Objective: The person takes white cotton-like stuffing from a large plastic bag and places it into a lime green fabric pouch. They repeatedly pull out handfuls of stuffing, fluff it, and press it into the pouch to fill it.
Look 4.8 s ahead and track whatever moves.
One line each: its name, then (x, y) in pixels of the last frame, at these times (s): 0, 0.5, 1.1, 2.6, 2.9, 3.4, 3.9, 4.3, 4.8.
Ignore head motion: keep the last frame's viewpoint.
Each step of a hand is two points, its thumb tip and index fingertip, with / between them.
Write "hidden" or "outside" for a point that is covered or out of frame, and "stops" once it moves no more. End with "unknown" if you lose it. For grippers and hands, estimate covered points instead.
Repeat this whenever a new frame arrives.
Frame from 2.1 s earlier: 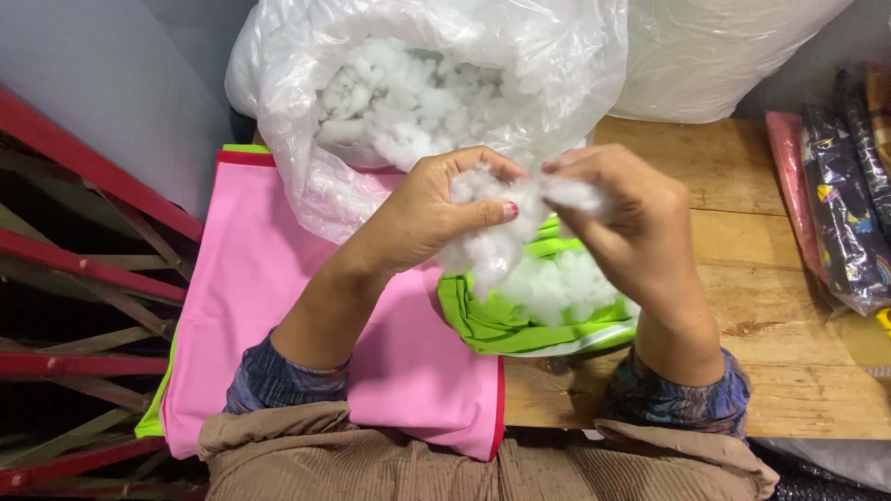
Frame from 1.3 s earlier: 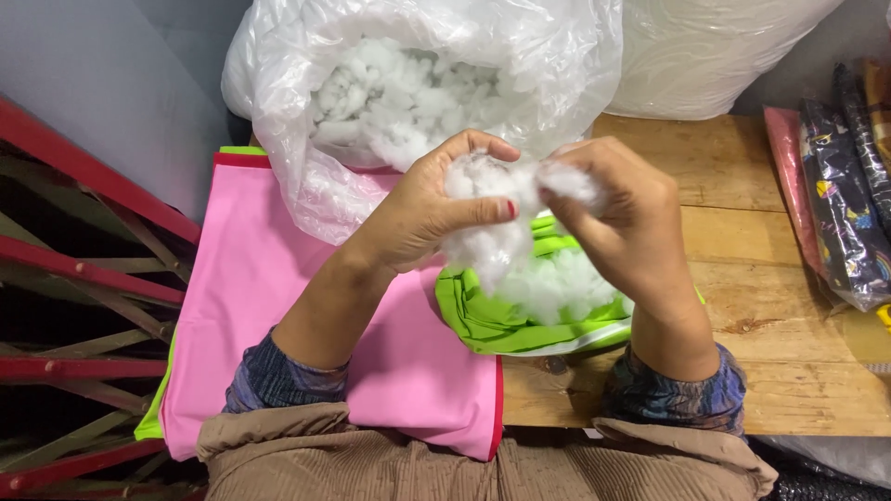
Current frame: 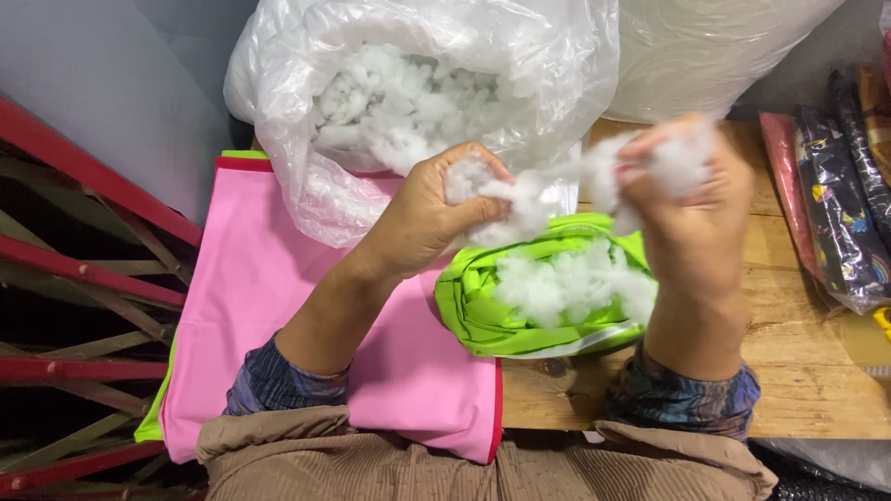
clump of white stuffing: (578, 181) (533, 189) (597, 178) (666, 175) (550, 193) (532, 173) (579, 179) (574, 200) (582, 180)
left hand: (514, 207)/(508, 185) (494, 196)/(482, 174) (498, 187)/(476, 165) (485, 184)/(478, 137) (505, 192)/(493, 150) (518, 223)/(519, 152) (496, 176)/(494, 158) (491, 169)/(474, 144) (491, 171)/(480, 159)
right hand: (622, 169)/(630, 160) (548, 223)/(547, 146) (651, 173)/(648, 173) (677, 198)/(707, 173) (567, 225)/(563, 170) (550, 192)/(569, 184) (599, 191)/(605, 173) (579, 230)/(580, 195) (598, 204)/(600, 169)

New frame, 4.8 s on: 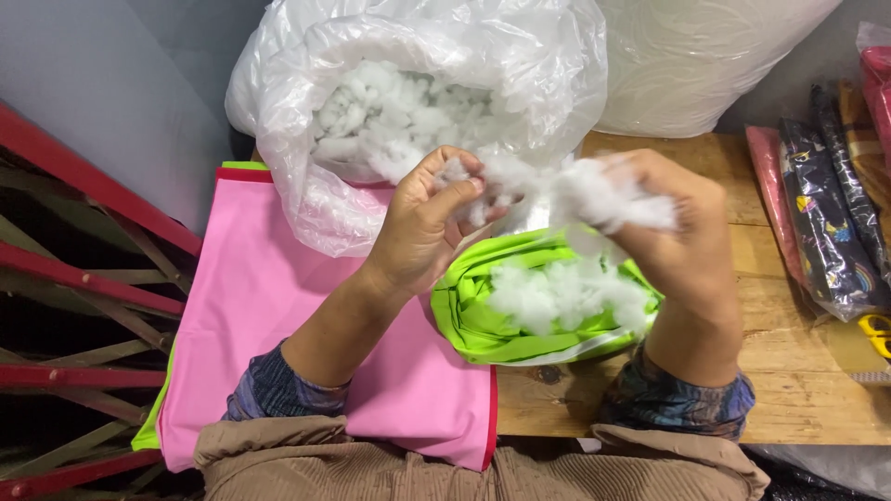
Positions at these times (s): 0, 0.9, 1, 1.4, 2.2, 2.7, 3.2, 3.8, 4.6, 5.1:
clump of white stuffing: (571, 193) (661, 211) (719, 215) (556, 209) (582, 197) (616, 194) (555, 219) (638, 200) (653, 272) (557, 300)
left hand: (484, 185)/(473, 173) (501, 206)/(495, 182) (493, 193)/(485, 171) (493, 216)/(501, 146) (506, 227)/(510, 172) (497, 192)/(488, 187) (516, 222)/(507, 214) (508, 215)/(495, 199) (518, 249)/(529, 246) (583, 332)/(582, 268)
right hand: (586, 217)/(588, 183) (686, 217)/(662, 209) outside/(825, 198) (559, 231)/(556, 171) (586, 217)/(597, 197) (615, 209)/(616, 185) (548, 240)/(542, 209) (628, 220)/(645, 191) (666, 277)/(639, 233) (532, 344)/(530, 274)

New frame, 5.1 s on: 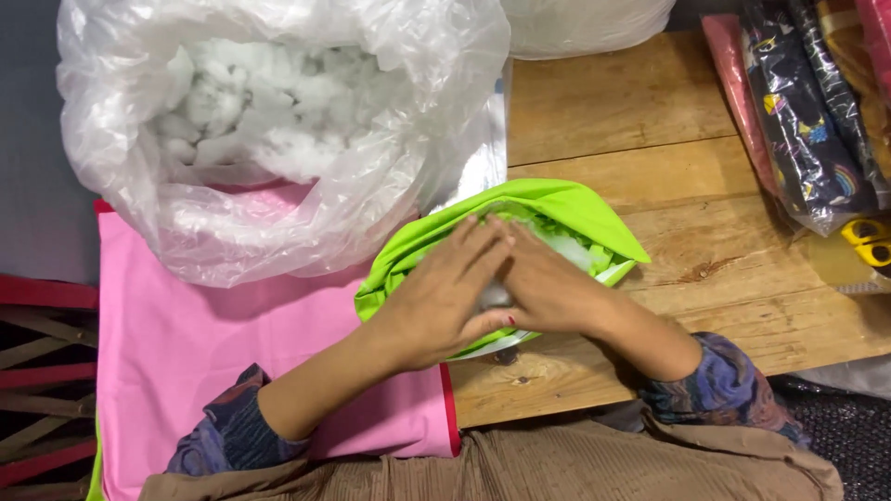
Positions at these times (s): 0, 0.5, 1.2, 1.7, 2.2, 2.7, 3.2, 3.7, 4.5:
clump of white stuffing: (512, 264) (532, 268) (519, 264) (519, 264) (519, 264) hidden hidden hidden hidden
clump of white stuffing: hidden hidden hidden hidden hidden (305, 140) (272, 165) (283, 206) (342, 191)
left hand: (517, 321)/(511, 243) (517, 317)/(526, 287) (518, 310)/(515, 246) (491, 296)/(490, 242) (369, 196)/(336, 125) (296, 163)/(303, 165) (265, 169)/(252, 187) (247, 175)/(252, 191) (359, 244)/(312, 133)
right hand: (474, 334)/(465, 254) (537, 308)/(523, 277) (573, 251)/(539, 191) (494, 265)/(474, 216) (410, 254)/(376, 196) (341, 158)/(336, 142) (301, 186)/(254, 132) (318, 176)/(310, 182) (405, 201)/(393, 195)

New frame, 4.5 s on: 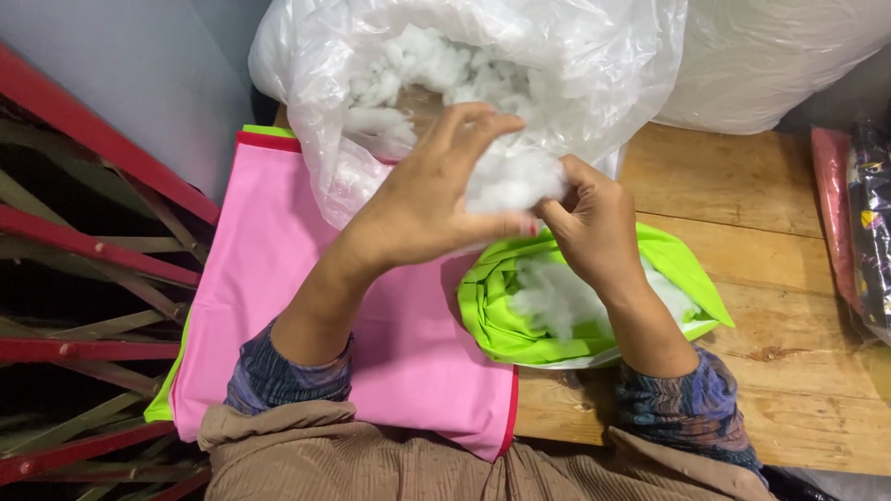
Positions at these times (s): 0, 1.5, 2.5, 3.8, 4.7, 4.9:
clump of white stuffing: (512, 184) (571, 226) (584, 226) (541, 242) (535, 241) (519, 239)
left hand: (536, 231)/(523, 128) (524, 231)/(567, 175) (519, 206)/(533, 158) (511, 236)/(510, 222) (509, 249)/(506, 224) (517, 248)/(508, 223)
right hand: (549, 208)/(542, 200) (650, 217)/(630, 175) (623, 244)/(627, 251) (561, 252)/(554, 214) (627, 256)/(627, 252) (537, 275)/(538, 269)

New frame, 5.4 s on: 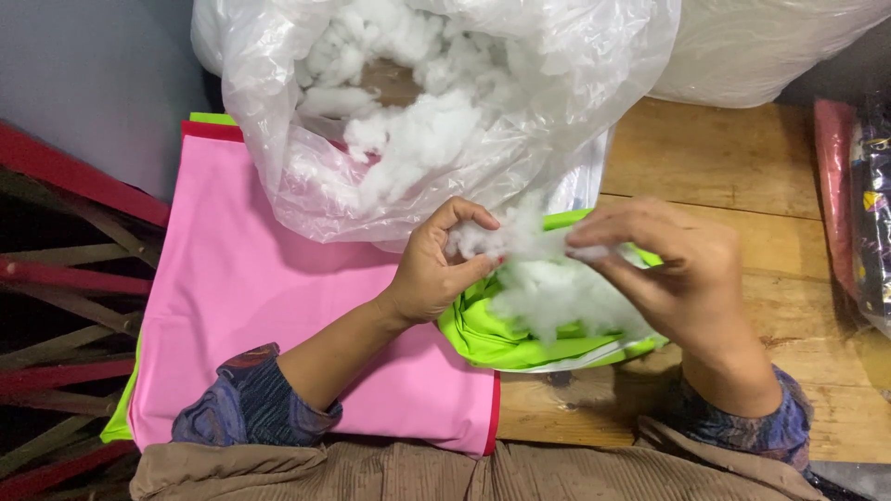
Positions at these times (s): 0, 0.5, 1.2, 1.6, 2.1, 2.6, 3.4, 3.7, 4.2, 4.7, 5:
clump of white stuffing: (522, 241) (534, 249) (640, 243) (510, 246) (524, 255) (523, 275) (589, 286) (583, 280) (566, 291) stops
left hand: (498, 258)/(490, 232) (496, 257)/(487, 241) (500, 259)/(492, 240) (493, 259)/(495, 217) (497, 251)/(492, 239) (503, 258)/(506, 245) (547, 296)/(589, 269) (560, 306)/(578, 256) (577, 336)/(569, 267) (572, 319)/(577, 253) (448, 176)/(412, 80)
right hand: (576, 252)/(575, 243) (592, 283)/(586, 217) (690, 235)/(703, 226) (533, 276)/(526, 224) (548, 254)/(549, 244) (545, 287)/(545, 280) (608, 290)/(599, 270) (554, 301)/(548, 264) (586, 307)/(574, 255) (580, 311)/(576, 252) (487, 228)/(484, 170)

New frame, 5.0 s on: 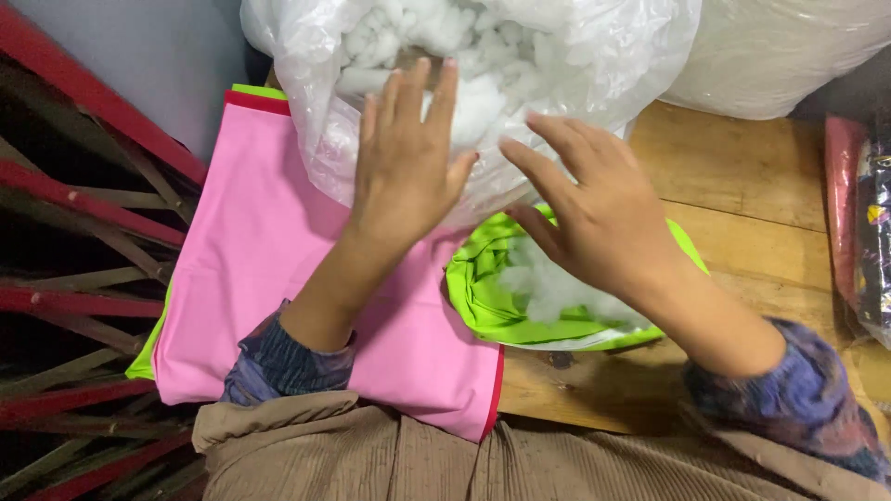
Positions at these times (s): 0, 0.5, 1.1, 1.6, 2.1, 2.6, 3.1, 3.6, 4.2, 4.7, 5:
clump of white stuffing: (471, 111) (452, 116) (545, 138) (537, 184) (542, 161) (529, 183) (566, 183) (532, 202) (555, 219) (538, 204) (670, 189)
left hand: (473, 157)/(449, 61) (434, 110)/(429, 114) (391, 97)/(378, 64) (521, 190)/(537, 137) (510, 198)/(509, 127) (511, 201)/(514, 162) (510, 205)/(506, 177) (517, 218)/(519, 189) (521, 219)/(505, 194) (520, 224)/(523, 190) (520, 219)/(518, 192)
right hand: (508, 201)/(511, 144) (485, 113)/(483, 95) (611, 153)/(622, 143) (536, 194)/(545, 177) (572, 165)/(587, 142) (555, 194)/(578, 135) (682, 177)/(698, 156) (544, 240)/(554, 171) (604, 244)/(617, 227) (558, 223)/(561, 221) (694, 215)/(713, 188)

